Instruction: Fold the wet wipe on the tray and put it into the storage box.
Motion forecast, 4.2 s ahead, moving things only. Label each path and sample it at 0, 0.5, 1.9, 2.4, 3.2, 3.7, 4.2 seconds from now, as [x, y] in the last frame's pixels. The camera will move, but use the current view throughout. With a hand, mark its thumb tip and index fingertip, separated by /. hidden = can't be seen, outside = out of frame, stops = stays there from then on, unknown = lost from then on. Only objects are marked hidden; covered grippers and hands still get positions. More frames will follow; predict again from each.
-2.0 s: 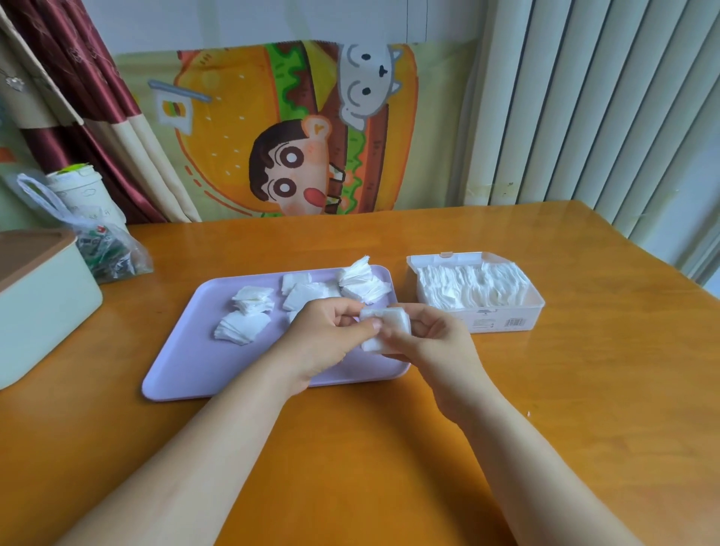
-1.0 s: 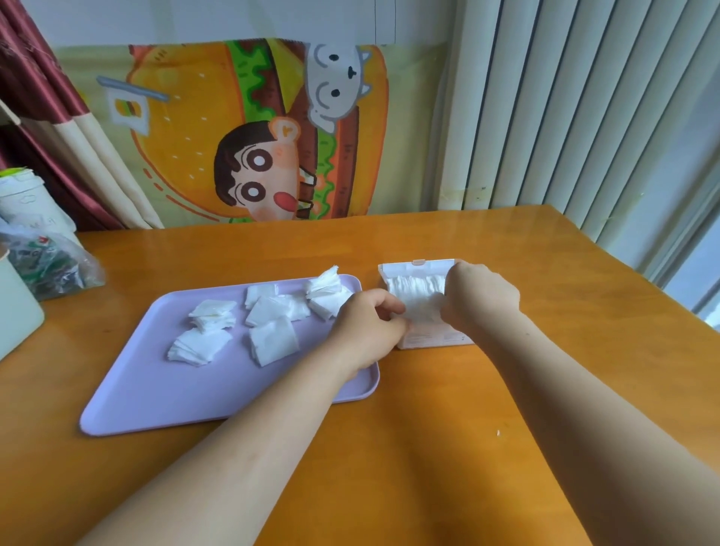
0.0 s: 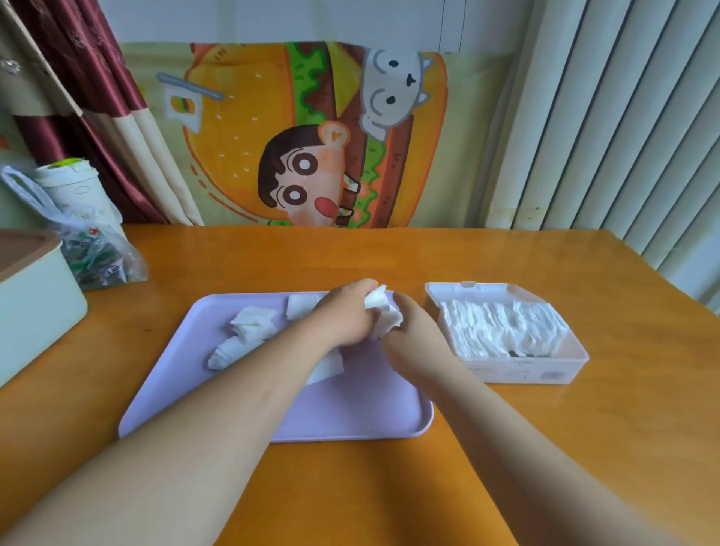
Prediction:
stack of white wipes: [380, 304] [381, 360] [373, 383] [375, 397] [383, 401] [387, 383] [394, 389]
stack of white wipes: [386, 322] [376, 382] [389, 354] stops
left hand: [380, 314]/[380, 304] [373, 348]/[373, 346] [373, 386]/[372, 360] [362, 404]/[373, 359] [365, 403]/[378, 373] [375, 399]/[379, 362] [373, 382]/[380, 367]
right hand: [391, 328]/[378, 305] [414, 368]/[394, 343] [387, 398]/[373, 367] [394, 397]/[395, 393] [399, 393]/[396, 382] [416, 382]/[417, 384] [402, 387]/[402, 364]

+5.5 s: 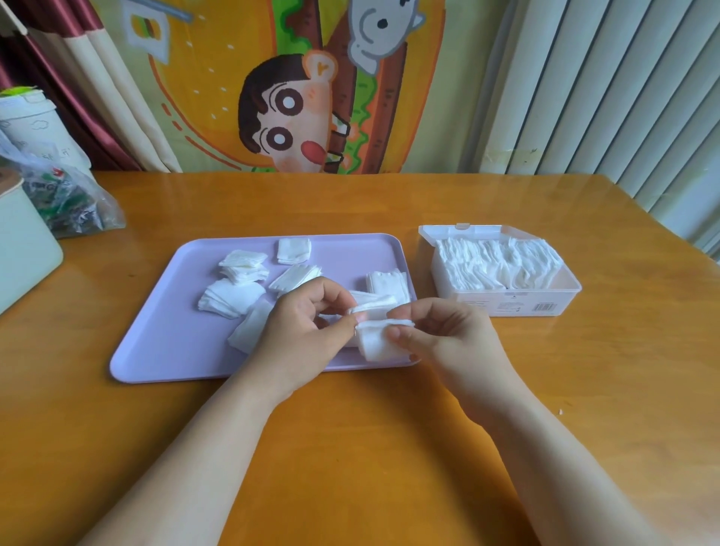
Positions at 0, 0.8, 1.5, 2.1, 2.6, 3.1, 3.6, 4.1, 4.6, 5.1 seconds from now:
stack of white wipes: [380, 333] [380, 328] [370, 331] [388, 331] [382, 327] [408, 309] [395, 319] [378, 342] [381, 333] [380, 326]
left hand: [363, 315]/[354, 312] [365, 323]/[373, 310] [356, 308]/[362, 311] [373, 321]/[373, 299] [368, 319]/[368, 300] [349, 319]/[343, 295] [370, 331]/[356, 321] [358, 325]/[376, 301] [356, 330]/[379, 305] [373, 339]/[362, 342]
right hand: [390, 330]/[390, 323] [391, 320]/[398, 319] [388, 330]/[380, 319] [410, 326]/[406, 300] [403, 317]/[393, 308] [422, 311]/[417, 291] [428, 310]/[425, 286] [386, 342]/[384, 309] [399, 332]/[395, 289] [408, 334]/[392, 291]

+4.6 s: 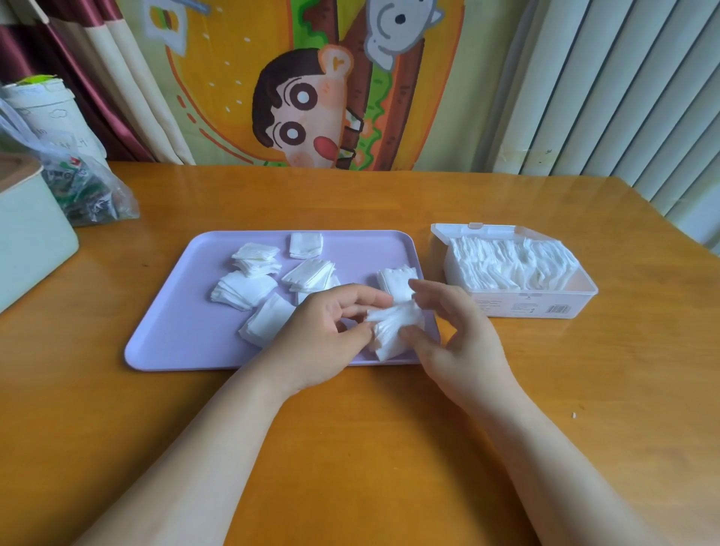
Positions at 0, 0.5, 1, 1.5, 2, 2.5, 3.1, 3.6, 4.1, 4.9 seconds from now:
stack of white wipes: [394, 330] [393, 323] [396, 313] [461, 261] [544, 263] hidden hidden hidden hidden hidden
stack of white wipes: [397, 283] [397, 283] [397, 283] [397, 283] [397, 283] [397, 283] [397, 283] [382, 294] [390, 294] [393, 306]
left hand: [369, 326]/[393, 302] [385, 335]/[374, 339] [384, 320]/[398, 311] [443, 258]/[454, 254] [492, 277]/[503, 273] [488, 279]/[507, 281] [389, 270]/[395, 256] [378, 311]/[366, 303] [367, 298]/[383, 292] [374, 304]/[388, 298]
right hand: [412, 330]/[409, 286] [420, 332]/[405, 288] [415, 321]/[416, 275] [452, 274]/[451, 298] [536, 265]/[580, 285] [512, 270]/[526, 264] [520, 228]/[541, 275] [411, 310]/[404, 282] [407, 305]/[411, 294] [398, 316]/[406, 302]

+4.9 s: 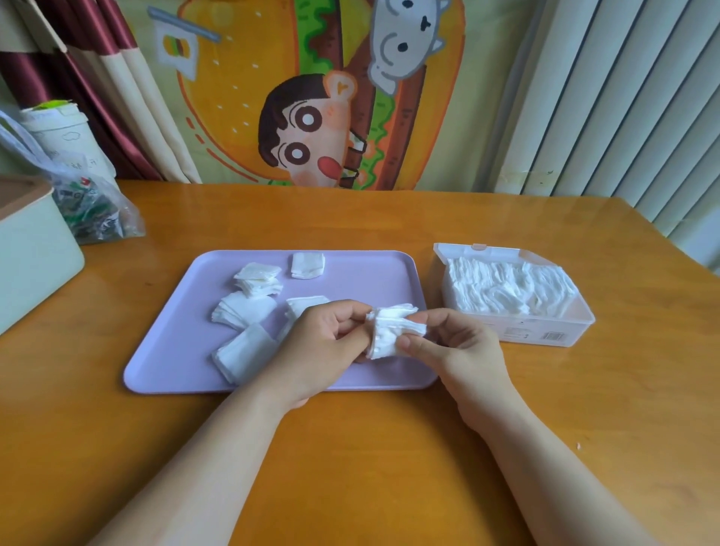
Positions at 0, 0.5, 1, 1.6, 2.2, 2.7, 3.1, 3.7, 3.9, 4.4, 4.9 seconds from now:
stack of white wipes: [393, 330] [395, 331] [389, 337] [390, 328] [392, 332] [395, 341] [389, 339] [387, 334] [387, 333] [385, 341] [386, 351]
stack of white wipes: [245, 353] [245, 353] [245, 353] [245, 353] [245, 353] [245, 353] [245, 353] [245, 353] [245, 353] [245, 353] [267, 348]
left hand: [374, 328]/[388, 322] [374, 324]/[387, 324] [368, 320]/[382, 334] [358, 315]/[369, 318] [373, 332]/[379, 318] [383, 342]/[390, 332] [384, 343]/[379, 330] [382, 347]/[389, 332] [383, 343]/[384, 338] [364, 343]/[372, 321] [263, 359]/[255, 330]
right hand: [398, 340]/[407, 326] [405, 336]/[410, 328] [405, 338]/[401, 317] [412, 342]/[414, 332] [407, 336]/[408, 322] [411, 337]/[402, 316] [397, 335]/[396, 315] [413, 349]/[405, 299] [412, 353]/[403, 294] [394, 352]/[388, 330] [389, 352]/[399, 343]

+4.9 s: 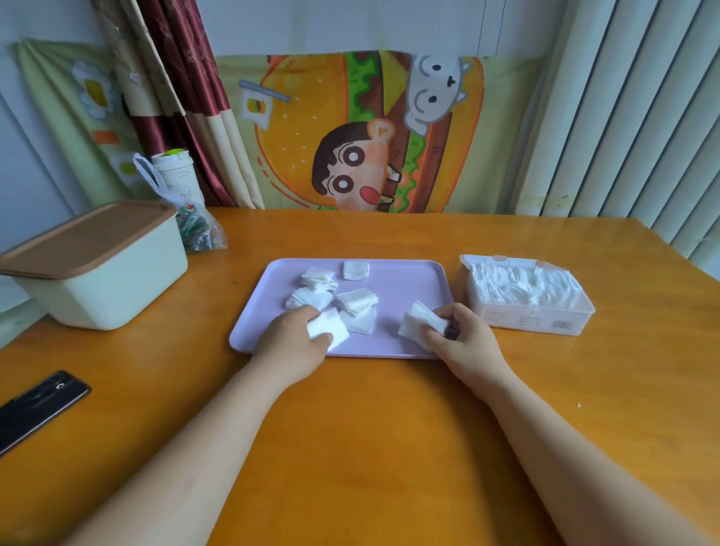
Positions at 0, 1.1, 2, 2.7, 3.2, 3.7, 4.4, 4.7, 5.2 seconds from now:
stack of white wipes: [422, 324] [428, 313] [420, 321] [415, 322] [457, 294] [580, 273] hidden hidden hidden
stack of white wipes: [327, 329] [419, 333] [418, 328] [415, 326] [456, 299] [576, 276] hidden hidden hidden
left hand: [328, 332]/[320, 313] [416, 331]/[416, 321] [417, 323]/[407, 318] [417, 332]/[419, 320] [443, 301]/[448, 282] [537, 288]/[551, 277] [524, 298]/[536, 307] [519, 298]/[530, 302] [410, 313]/[419, 306]
right hand: [424, 329]/[431, 322] [430, 325]/[427, 311] [433, 320]/[425, 312] [436, 335]/[421, 304] [457, 303]/[451, 286] [574, 273]/[599, 281] [535, 293]/[555, 283] [517, 290]/[558, 284] [468, 256]/[467, 273]

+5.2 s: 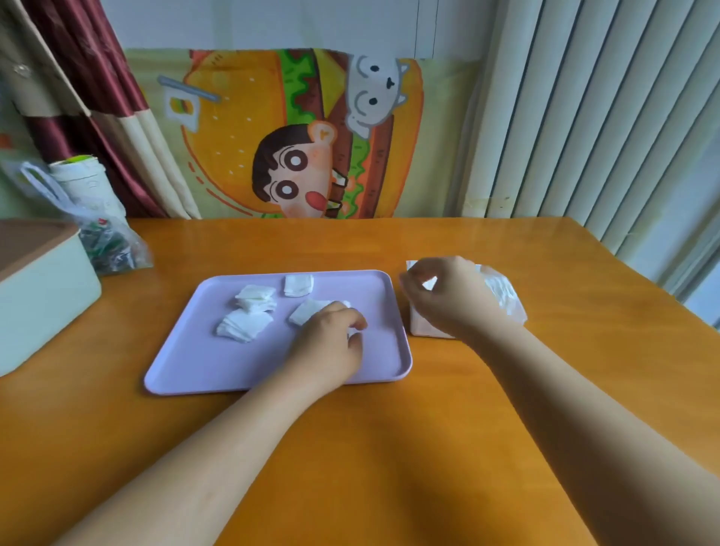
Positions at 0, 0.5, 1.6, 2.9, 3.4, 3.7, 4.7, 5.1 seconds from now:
thin stack of white wipes: [338, 338] [339, 344] [330, 322] stops
left hand: [353, 333]/[364, 324] [335, 351]/[330, 341] [318, 314]/[326, 307] [310, 315]/[317, 307] [313, 321]/[314, 310] [312, 307]/[323, 308] [309, 312]/[316, 308] [311, 314]/[318, 309]
right hand: [408, 271]/[409, 288] [371, 337]/[356, 324] [355, 322]/[342, 312] [340, 318]/[342, 321] [339, 321]/[347, 320] [338, 320]/[346, 320] [340, 306]/[337, 312] [341, 310]/[344, 317]

